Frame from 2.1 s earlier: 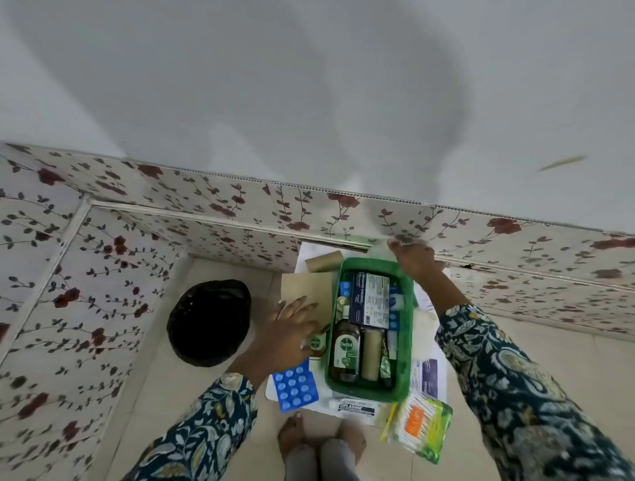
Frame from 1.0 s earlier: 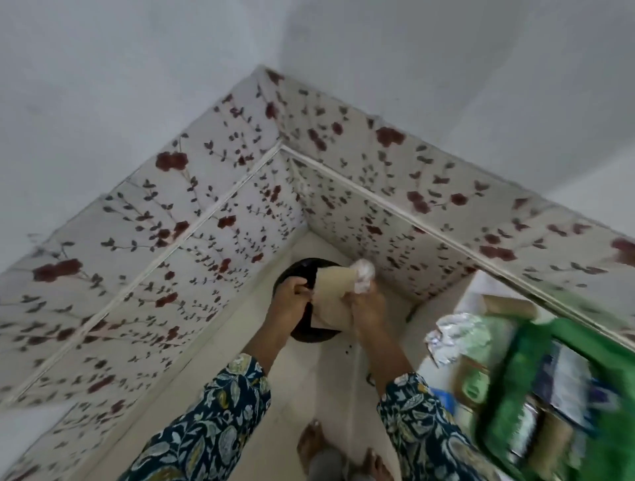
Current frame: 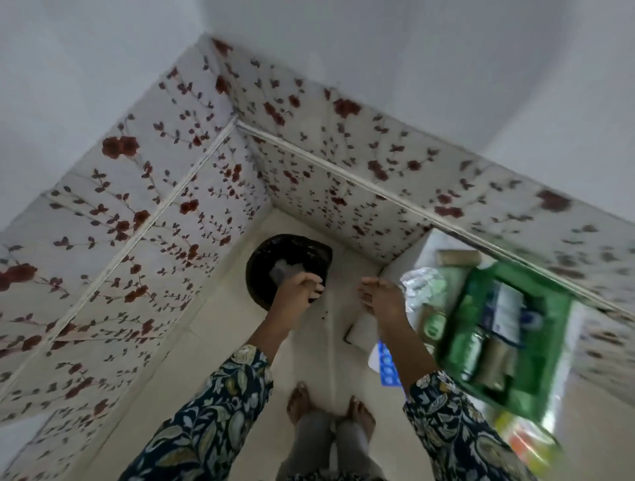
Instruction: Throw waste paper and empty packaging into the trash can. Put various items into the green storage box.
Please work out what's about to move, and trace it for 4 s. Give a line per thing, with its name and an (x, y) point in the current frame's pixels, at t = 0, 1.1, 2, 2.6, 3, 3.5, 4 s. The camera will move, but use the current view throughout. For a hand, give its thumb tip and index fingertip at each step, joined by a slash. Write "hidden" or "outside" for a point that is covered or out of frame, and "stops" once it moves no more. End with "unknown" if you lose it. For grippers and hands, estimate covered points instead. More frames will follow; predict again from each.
blue pill blister pack: (388, 365) (375, 335) (509, 315) (505, 309) stops
small bottle with white cap: (432, 327) (436, 324) (525, 327) (526, 311) (523, 305) (527, 307) (531, 309)
tan bandage roll: (457, 258) (457, 258) (457, 258) (457, 258) (457, 258) (471, 259) (416, 240)
left hand: (313, 283)/(322, 284) (368, 331)/(364, 327) (498, 304)/(506, 296) (495, 302)/(498, 291) (493, 295)/(498, 288) (458, 266)/(457, 251) (420, 251)/(409, 243)
right hand: (368, 286)/(360, 284) (406, 347)/(431, 335) (551, 356)/(560, 332) (528, 343)/(524, 315) (514, 332)/(514, 312) (548, 285)/(533, 274) (429, 287)/(445, 266)

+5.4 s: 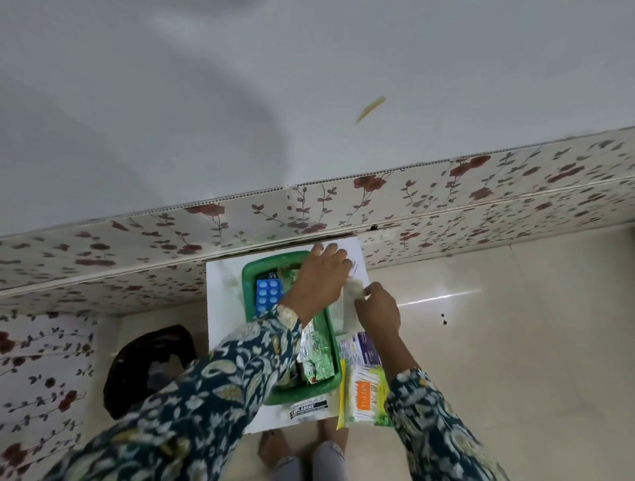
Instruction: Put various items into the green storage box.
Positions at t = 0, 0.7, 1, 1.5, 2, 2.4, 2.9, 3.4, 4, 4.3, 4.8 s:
small white and teal medicine box: (348, 266) (306, 284) (283, 322) (285, 316) (278, 277) (273, 282) stops
white gauze roll: (352, 301) (344, 317) (307, 343) (304, 334) (306, 335) (313, 350) stops
purple and white packet: (359, 349) (359, 349) (359, 349) (359, 349) (359, 349) (375, 348) (385, 346) (298, 306) (293, 341) (298, 348) (298, 343)
green and yellow cotton swab pack: (364, 395) (364, 395) (364, 395) (364, 395) (364, 395) (366, 388) (384, 387) (365, 345) (316, 271) (292, 284) (294, 281)
left hand: (329, 270)/(343, 259) (317, 268)/(299, 247) (283, 316)/(269, 295) (278, 332)/(279, 289) (284, 298)/(281, 271) (361, 341)/(365, 331) (375, 334)/(372, 327) (302, 277)/(305, 267) (290, 354)/(273, 305) (289, 360)/(279, 312) (276, 353)/(287, 318)
right hand: (364, 299)/(367, 294) (356, 315)/(351, 308) (323, 341)/(321, 322) (312, 350)/(314, 334) (322, 350)/(317, 334) (364, 391)/(393, 367) (383, 399)/(411, 386) (374, 364)/(381, 338) (335, 280)/(337, 260) (316, 290)/(317, 277) (313, 304)/(304, 283)

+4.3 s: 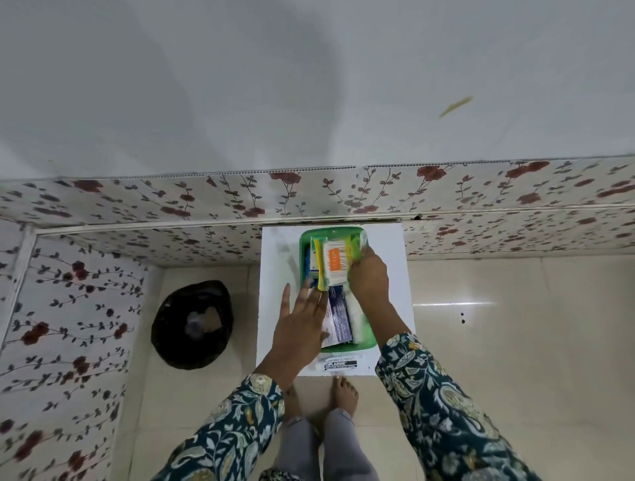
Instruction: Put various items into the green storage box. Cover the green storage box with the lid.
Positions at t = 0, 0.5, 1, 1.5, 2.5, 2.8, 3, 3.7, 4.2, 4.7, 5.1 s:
white ointment tube: (338, 364) (338, 364) (338, 364) (325, 375) (315, 366) (315, 366) (315, 366) hidden hidden hidden hidden
green storage box: (337, 289) (337, 289) (337, 289) (337, 289) (338, 290) (306, 291) (289, 285) (338, 289) stops
green lid with yellow label: hidden hidden hidden hidden hidden (350, 295) (333, 296) (342, 290) stops
left hand: (328, 325)/(323, 282) (317, 317)/(329, 289) (281, 345)/(291, 341) (309, 371)/(318, 367) (306, 312)/(312, 313) (270, 319)/(279, 315) (253, 313)/(262, 304) (305, 306)/(320, 303) (325, 329)/(316, 317) (321, 328)/(314, 313) (327, 331)/(318, 332)
right hand: (359, 266)/(359, 255) (355, 278)/(347, 260) (383, 361)/(373, 356) (343, 405)/(340, 383) (381, 316)/(364, 309) (358, 301)/(367, 299) (367, 307)/(371, 304) (307, 326)/(314, 311) (368, 326)/(372, 326) (364, 330)/(379, 329) (367, 334)/(376, 334)

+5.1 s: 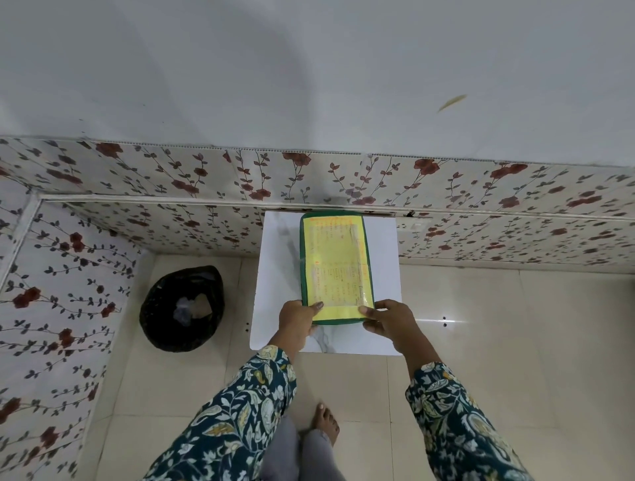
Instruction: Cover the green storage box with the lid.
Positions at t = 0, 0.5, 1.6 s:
green storage box: (336, 269) (336, 267) (333, 254)
green lid with yellow label: (336, 267) (336, 265) (334, 249)
left hand: (323, 304)/(314, 307) (322, 300)/(308, 295) (311, 274)/(308, 235)
right hand: (360, 308)/(369, 310) (360, 303)/(370, 299) (348, 281)/(355, 239)

